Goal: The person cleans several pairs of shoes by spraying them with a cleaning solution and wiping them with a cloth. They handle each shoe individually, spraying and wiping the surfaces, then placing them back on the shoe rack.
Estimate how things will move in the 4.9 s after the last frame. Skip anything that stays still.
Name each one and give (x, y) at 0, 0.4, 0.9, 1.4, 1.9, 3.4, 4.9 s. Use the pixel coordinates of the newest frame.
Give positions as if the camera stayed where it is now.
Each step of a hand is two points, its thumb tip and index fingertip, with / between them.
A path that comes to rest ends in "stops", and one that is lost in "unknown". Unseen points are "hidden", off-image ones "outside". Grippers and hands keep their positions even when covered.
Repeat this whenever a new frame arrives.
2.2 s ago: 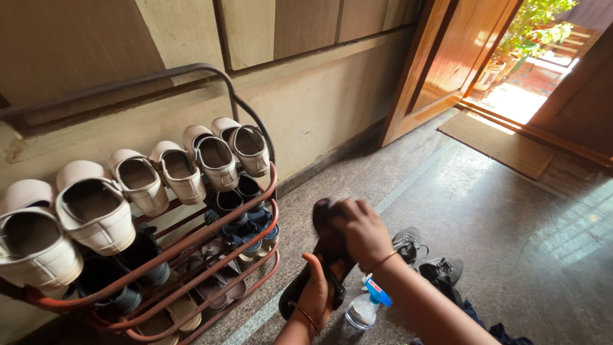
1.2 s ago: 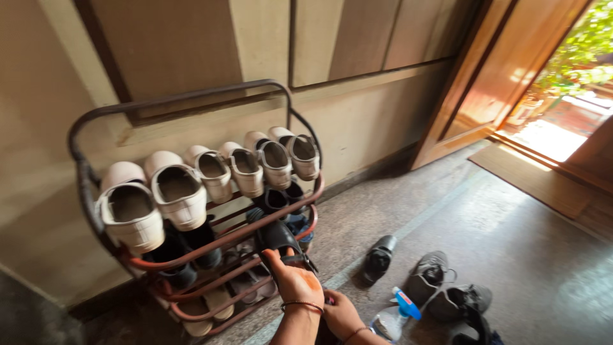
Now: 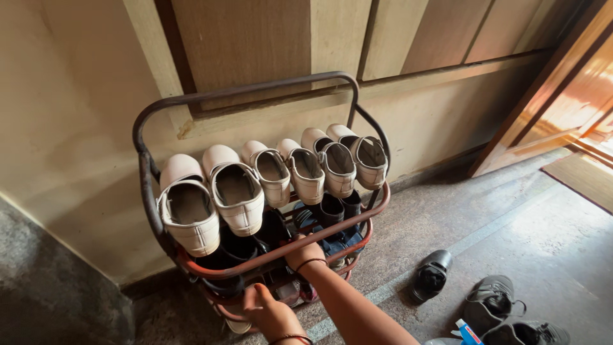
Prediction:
dark purple patterned cloth: (306, 287) (311, 287) (317, 287) hidden hidden (469, 305) (447, 295)
left hand: (254, 285)/(256, 286) (233, 278)/(237, 277) (250, 267)/(229, 275) (224, 264)/(208, 273) (277, 274)/(232, 268) (328, 261)/(315, 253) (319, 314)/(320, 310)
right hand: (286, 247)/(294, 243) (290, 256)/(297, 252) (300, 250)/(296, 246) (293, 255)/(295, 253) (285, 259)/(294, 257) (470, 312)/(472, 294) (444, 291)/(442, 280)

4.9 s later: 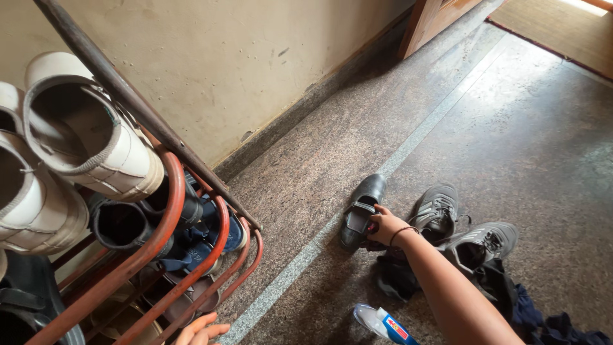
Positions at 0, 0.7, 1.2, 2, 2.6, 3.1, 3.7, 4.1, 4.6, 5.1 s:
black strap shoe: (362, 211) (271, 286) (234, 338) (252, 327) (271, 286) (281, 318) (238, 321) outside (229, 336) (235, 325)
dark purple patterned cloth: (374, 240) outside outside (327, 322) stops
clear spray bottle with blue nozzle: (381, 324) (381, 324) (381, 324) (374, 342) outside outside outside outside outside outside
left hand: (212, 333)/(218, 321) (251, 326)/(270, 313) (221, 321)/(242, 315) (261, 288)/(289, 290) (235, 288)/(259, 276) (185, 342)/(266, 295) outside/(274, 297) outside/(283, 325) outside/(276, 337) outside/(233, 288)
right hand: (370, 238)/(368, 220) outside/(285, 326) outside (358, 331)/(387, 300) (361, 317)/(368, 286) outside outside outside outside outside

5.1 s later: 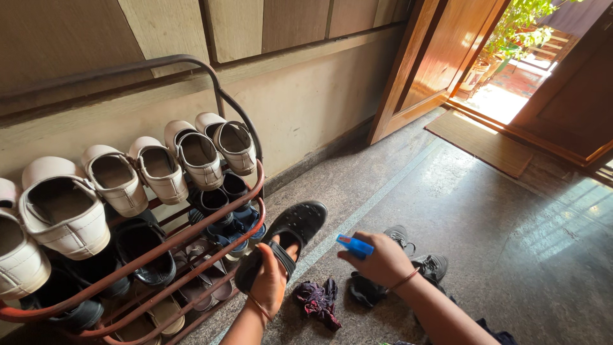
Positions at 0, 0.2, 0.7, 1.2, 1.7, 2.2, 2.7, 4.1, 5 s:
black strap shoe: (284, 245) (289, 240) (288, 232) (285, 229) (285, 229) (275, 227) (279, 224) (285, 241) (300, 262)
dark purple patterned cloth: (317, 301) (317, 301) (317, 301) (317, 301) (317, 301) (317, 301) (317, 301) (306, 284) (321, 226)
clear spray bottle with blue nozzle: (366, 257) (373, 266) (377, 274) (366, 292) (361, 296) (373, 280) (366, 290) (364, 306) (364, 306)
left hand: (260, 247)/(277, 237) (254, 243)/(277, 233) (238, 234)/(289, 225) (231, 234)/(289, 241) (230, 236)/(290, 235) (239, 229)/(264, 217) (251, 224)/(270, 213) (247, 242)/(284, 237) (285, 247)/(329, 243)
right hand: (338, 256)/(352, 251) (333, 251)/(344, 245) (337, 254)/(343, 247) (329, 288)/(333, 277) (330, 301)/(332, 290) (370, 268)/(376, 257) (362, 285)/(370, 274) (307, 290)/(314, 278) (334, 232)/(317, 215)

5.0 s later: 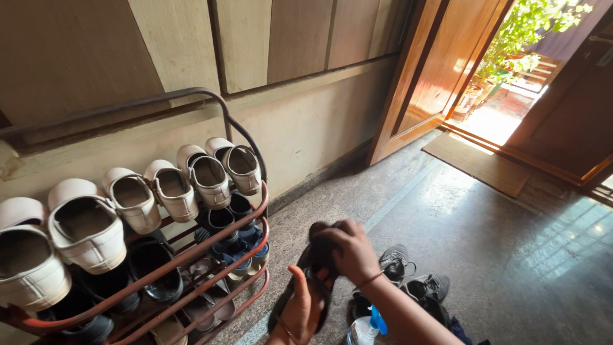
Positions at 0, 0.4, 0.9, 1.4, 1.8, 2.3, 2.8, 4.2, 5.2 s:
black strap shoe: (305, 280) (297, 281) (285, 289) (319, 276) (281, 279) (272, 268) (271, 249) (291, 237) (319, 261)
dark purple patterned cloth: (324, 244) (334, 246) (302, 261) (283, 268) (298, 244) (294, 237) (289, 269) (316, 305) (346, 224)
left hand: (290, 265)/(331, 262) (322, 287)/(322, 303) (323, 309)/(318, 310) (313, 311)/(311, 306) (307, 292)/(308, 290) (283, 269)/(292, 263) (251, 254)/(276, 247) (272, 245)/(287, 233) (288, 253)/(332, 253)
right hand: (336, 251)/(320, 235) (346, 249)/(327, 238) (310, 278)/(292, 275) (273, 297)/(256, 295) (307, 260)/(292, 253) (294, 265)/(281, 253) (291, 283)/(292, 264) (322, 309)/(319, 288) (352, 236)/(345, 220)

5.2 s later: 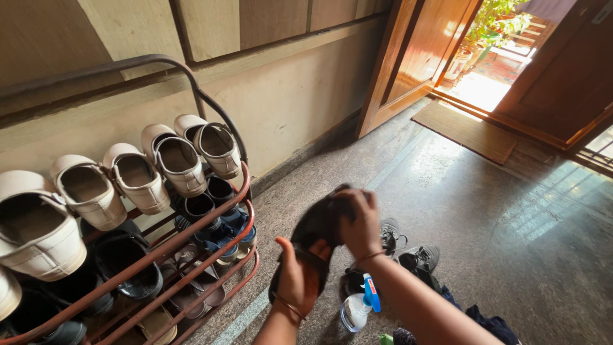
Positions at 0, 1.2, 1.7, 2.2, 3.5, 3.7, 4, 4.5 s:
black strap shoe: (308, 244) (306, 231) (302, 247) (303, 258) (284, 279) (337, 271) (286, 269) (290, 249)
dark purple patterned cloth: (337, 209) (297, 251) (345, 226) (330, 222) (287, 265) (268, 294) (297, 251) (297, 250)
left hand: (274, 238)/(323, 235) (246, 242)/(309, 238) (259, 242)/(299, 246) (279, 242)/(327, 238) (345, 321)/(333, 279) (349, 322)/(336, 285) (340, 294)/(332, 266) (281, 235)/(309, 233)
right hand: (343, 217)/(335, 200) (308, 274)/(298, 252) (350, 228)/(346, 207) (335, 238)/(327, 218) (290, 279)/(275, 269) (275, 302)/(262, 292) (305, 256)/(290, 243) (310, 259)/(291, 239)

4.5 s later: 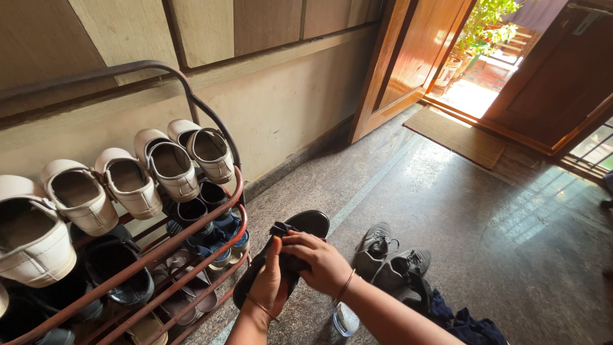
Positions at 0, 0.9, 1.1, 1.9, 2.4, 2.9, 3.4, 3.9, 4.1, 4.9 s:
black strap shoe: (283, 254) (285, 240) (278, 238) (293, 239) (288, 272) (289, 269) (290, 272) (295, 255) (291, 244) (251, 259)
dark purple patterned cloth: (290, 255) (313, 218) (306, 258) (323, 219) (293, 233) (310, 223) (289, 243) (327, 217) (328, 231) (292, 317)
left hand: (274, 241)/(302, 238) (233, 238)/(291, 228) (223, 241)/(286, 225) (246, 242)/(296, 227) (271, 253)/(309, 247) (276, 254)/(319, 251) (285, 258)/(320, 258) (263, 246)/(316, 243) (246, 244)/(301, 238) (203, 267)/(245, 246)
right hand: (303, 264)/(284, 244) (313, 228)/(310, 202) (308, 269)/(305, 240) (319, 230)/(320, 206) (300, 249)/(285, 228) (318, 233)/(300, 219) (293, 256)/(280, 247) (330, 229)/(325, 205) (322, 238)/(326, 217) (284, 316)/(289, 296)

